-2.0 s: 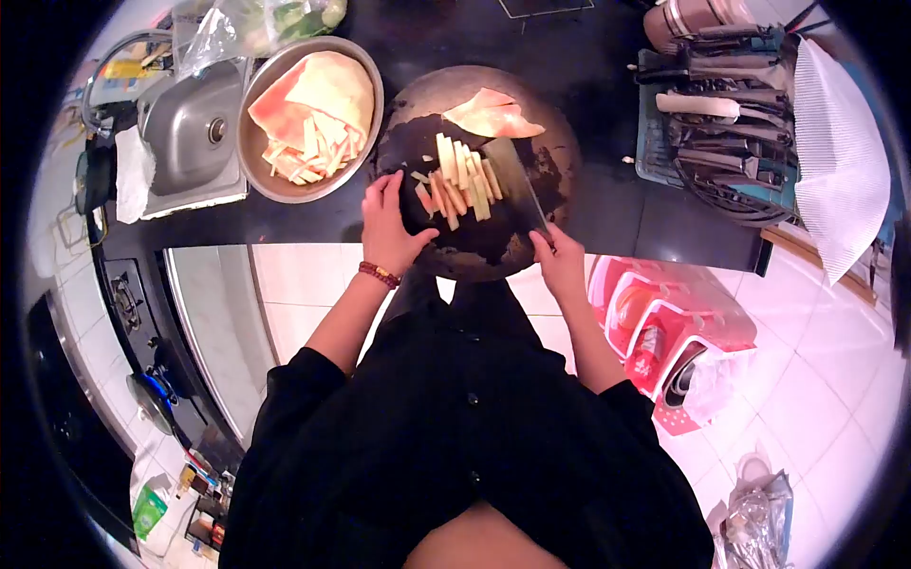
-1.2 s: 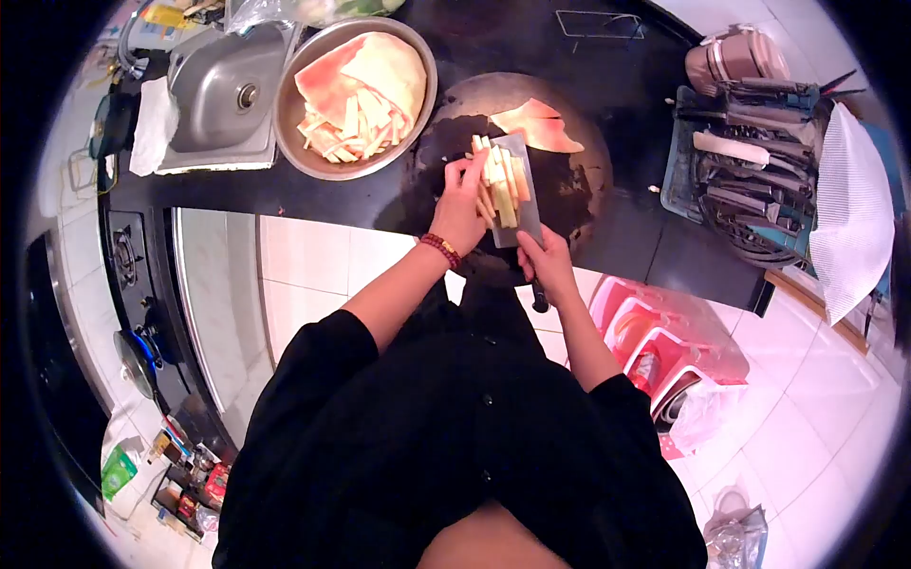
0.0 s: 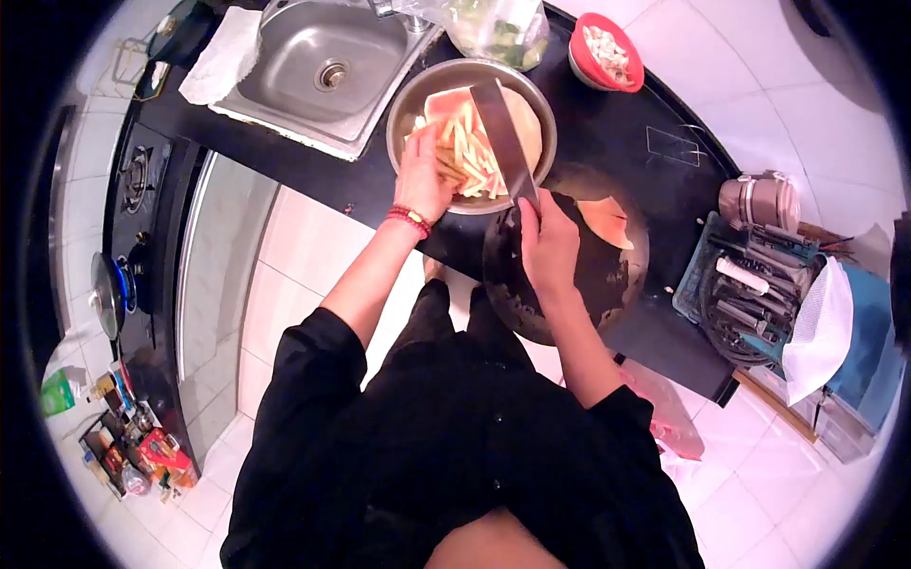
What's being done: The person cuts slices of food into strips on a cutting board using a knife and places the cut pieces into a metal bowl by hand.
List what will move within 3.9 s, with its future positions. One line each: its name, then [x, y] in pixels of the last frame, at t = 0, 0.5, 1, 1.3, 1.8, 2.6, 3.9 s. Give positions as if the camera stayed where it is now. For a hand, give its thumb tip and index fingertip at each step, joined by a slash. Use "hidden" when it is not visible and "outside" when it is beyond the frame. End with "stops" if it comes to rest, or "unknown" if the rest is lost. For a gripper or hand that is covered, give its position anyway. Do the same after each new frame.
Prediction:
steel cleaver: [504, 139] [635, 259] [640, 304] [629, 301] [624, 299] [600, 301] [584, 268]
small piece of watermelon rind: [605, 220] [605, 220] [627, 242] [635, 283] [653, 300] [653, 300] [629, 291]
left hand: [449, 178]/[438, 125] [573, 231]/[582, 213] [598, 220]/[610, 208] [578, 257]/[604, 243] [545, 247]/[555, 243] [563, 279]/[574, 276] [569, 294]/[581, 285]
right hand: [526, 201]/[529, 193] [618, 293]/[612, 294] [622, 332]/[615, 339] [617, 334]/[614, 338] [613, 331]/[614, 330] [600, 346]/[604, 340] [602, 316]/[605, 309]

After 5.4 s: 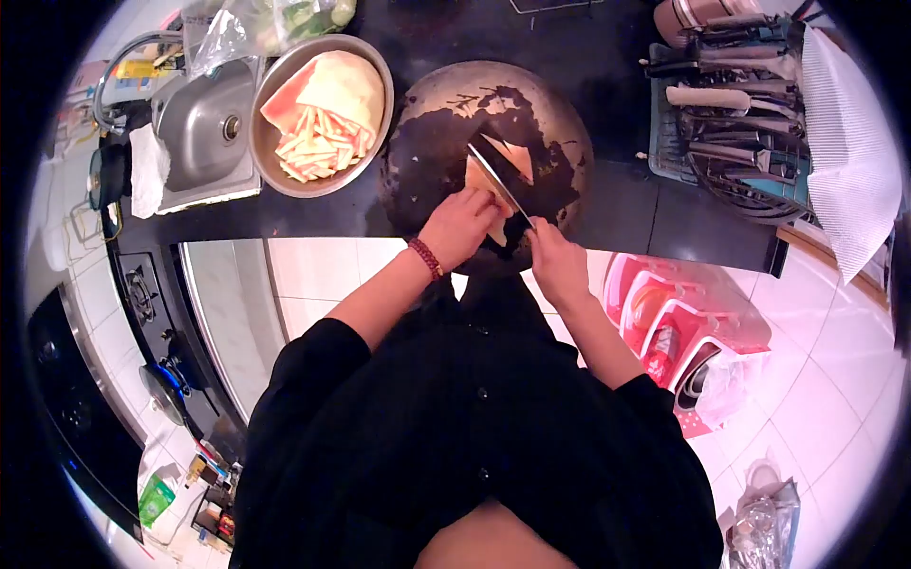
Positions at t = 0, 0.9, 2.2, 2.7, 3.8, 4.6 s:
steel cleaver: [500, 181] [488, 165] [479, 184] [481, 212] [483, 210] [511, 166]
left hand: [486, 228]/[496, 212] [479, 228]/[489, 214] [477, 241]/[486, 230] [475, 249]/[487, 236] [472, 252]/[490, 235] [475, 155]/[486, 149]
right hand: [530, 235]/[532, 224] [527, 214]/[528, 204] [518, 237]/[523, 230] [520, 255]/[525, 244] [512, 257]/[519, 253] [525, 203]/[519, 210]

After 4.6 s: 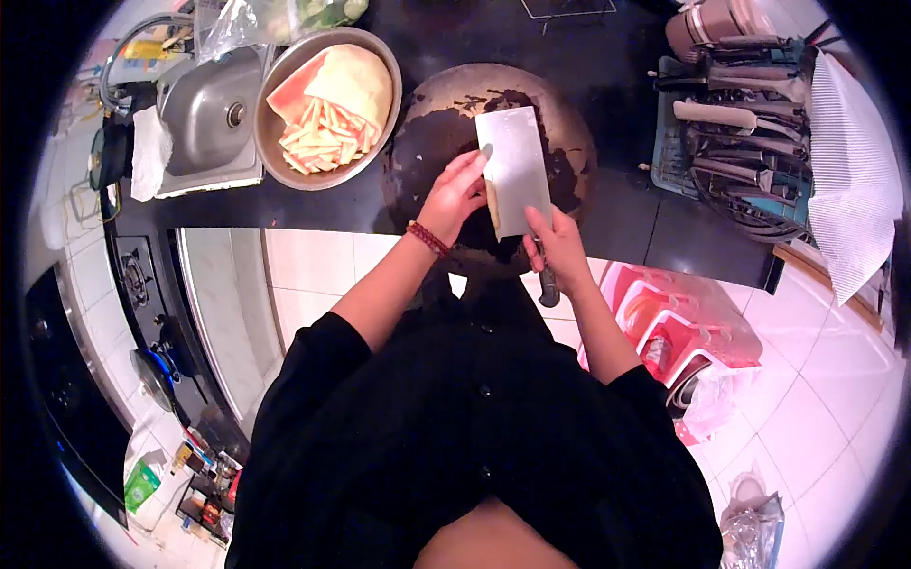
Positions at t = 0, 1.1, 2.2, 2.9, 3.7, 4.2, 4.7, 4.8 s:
steel cleaver: [515, 171] [546, 217] [327, 109] [445, 124] [399, 93] [440, 168] [541, 174] [551, 177]
small piece of watermelon rind: [490, 196] [510, 206] [293, 109] hidden hidden hidden hidden hidden
large curved watermelon rind: [337, 81] [337, 81] [337, 81] [363, 82] [334, 95] [388, 115] [478, 141] [478, 146]
left hand: [480, 157]/[491, 152] [515, 192]/[524, 170] [282, 103]/[264, 86] [359, 76]/[348, 69] [259, 113]/[280, 88] [380, 175]/[403, 145] [476, 220]/[494, 196] [471, 222]/[493, 199]
right hand: [527, 208]/[520, 214] [536, 254]/[531, 258] [339, 173]/[339, 163] [440, 185]/[440, 182] [406, 144]/[407, 139] [430, 182]/[428, 187] [526, 219]/[528, 228] [543, 223]/[542, 231]

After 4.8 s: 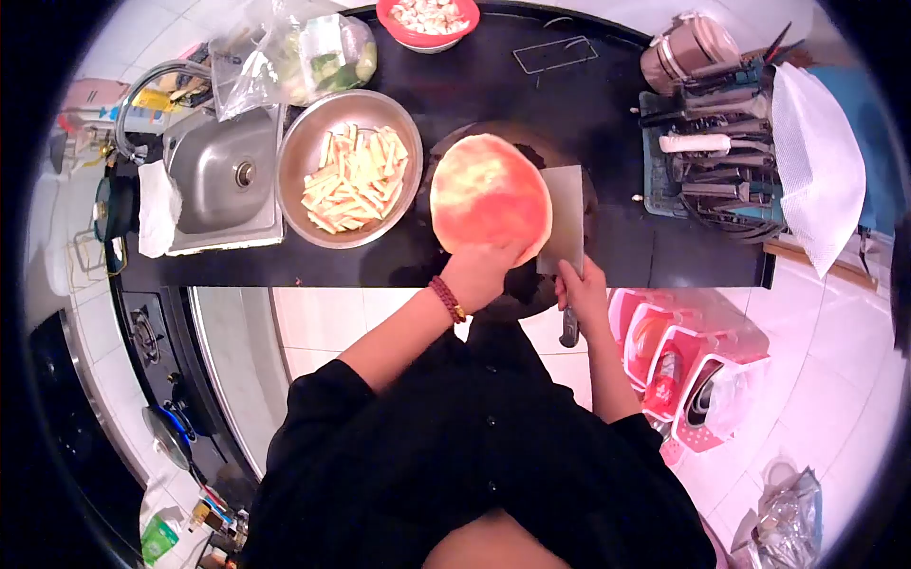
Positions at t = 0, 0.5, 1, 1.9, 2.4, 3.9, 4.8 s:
steel cleaver: [562, 220] [581, 232] [587, 235] [600, 259] [559, 302] [528, 285] [505, 260]
large curved watermelon rind: [490, 198] [495, 198] [492, 199] [485, 234] [487, 237] stops
left hand: [500, 268]/[518, 246] [477, 275]/[488, 243] [460, 240]/[432, 210] [476, 194]/[455, 153] [499, 299]/[500, 293] [493, 302]/[492, 289] [476, 287]/[473, 282]
right hand: [561, 262]/[560, 269] [579, 271]/[575, 280] [584, 274]/[579, 279] [604, 314]/[602, 317] [585, 351]/[588, 340] [554, 329]/[557, 324] [526, 310]/[532, 307]

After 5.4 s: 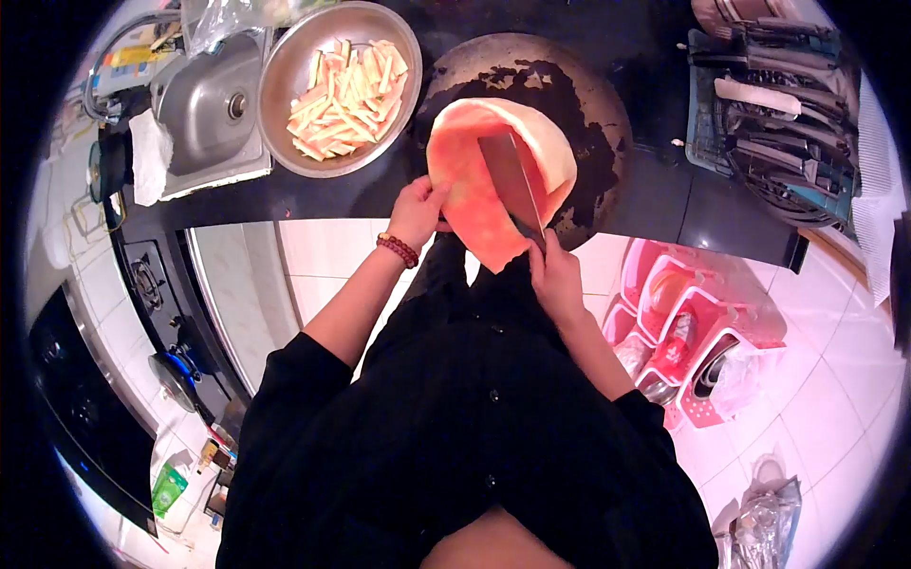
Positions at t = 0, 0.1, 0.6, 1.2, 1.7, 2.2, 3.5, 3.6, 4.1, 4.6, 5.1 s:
steel cleaver: [512, 182] [509, 178] [507, 157] [506, 139] [503, 136] [502, 120] [508, 120] [507, 122] [542, 147] [574, 174] [622, 207]
large curved watermelon rind: [495, 174] [496, 173] [494, 135] [492, 119] [487, 111] [485, 98] [491, 109] [491, 109] [490, 107] [491, 106] [504, 99]
left hand: [448, 182]/[456, 185] [446, 180]/[455, 184] [450, 182]/[463, 188] [468, 192]/[482, 201] [484, 199]/[494, 210] [488, 190]/[498, 208] [486, 165]/[491, 180] [476, 165]/[481, 182] [453, 125]/[440, 133] [447, 125]/[443, 138] [461, 81]/[431, 61]
right hand: [529, 245]/[536, 237] [525, 237]/[531, 228] [522, 232]/[528, 226] [512, 218]/[519, 214] [494, 224]/[508, 201] [490, 208]/[504, 190] [553, 164]/[559, 155] [552, 167]/[557, 161] [586, 197]/[591, 190] [620, 225]/[624, 218] [635, 265]/[635, 268]

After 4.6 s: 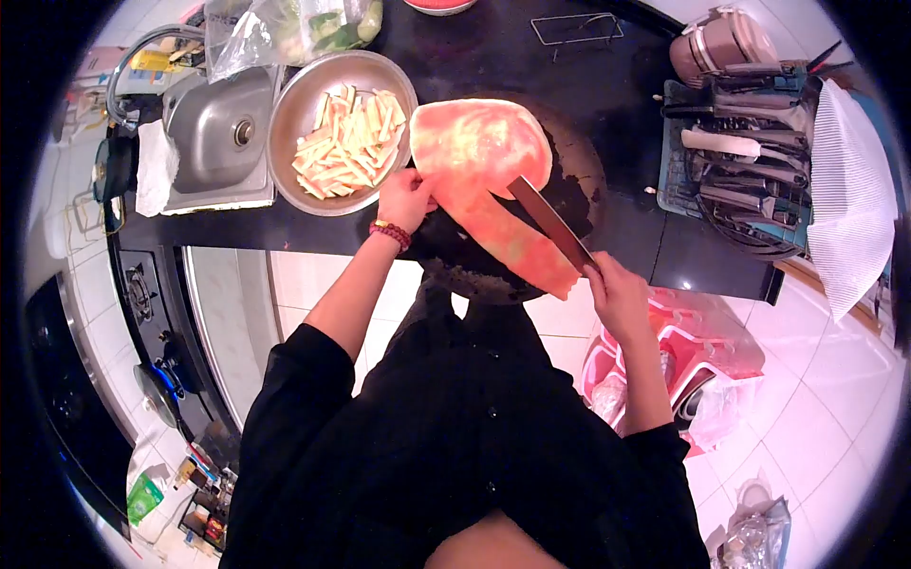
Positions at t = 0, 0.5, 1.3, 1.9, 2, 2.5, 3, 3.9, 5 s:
steel cleaver: [549, 223] [593, 253] [520, 186] [481, 125] [484, 123] [489, 129] [483, 133] [484, 158] [497, 186]
left hand: [438, 176]/[434, 187] [453, 138]/[427, 117] [433, 130]/[431, 120] [413, 135]/[421, 117] stops
right hand: [589, 269]/[594, 263] [605, 305]/[605, 307] [549, 253]/[556, 244] [512, 174]/[519, 161] [515, 175]/[522, 161] [514, 172]/[522, 160] [512, 170]/[522, 163] [509, 172]/[520, 176] [537, 219]/[546, 210]

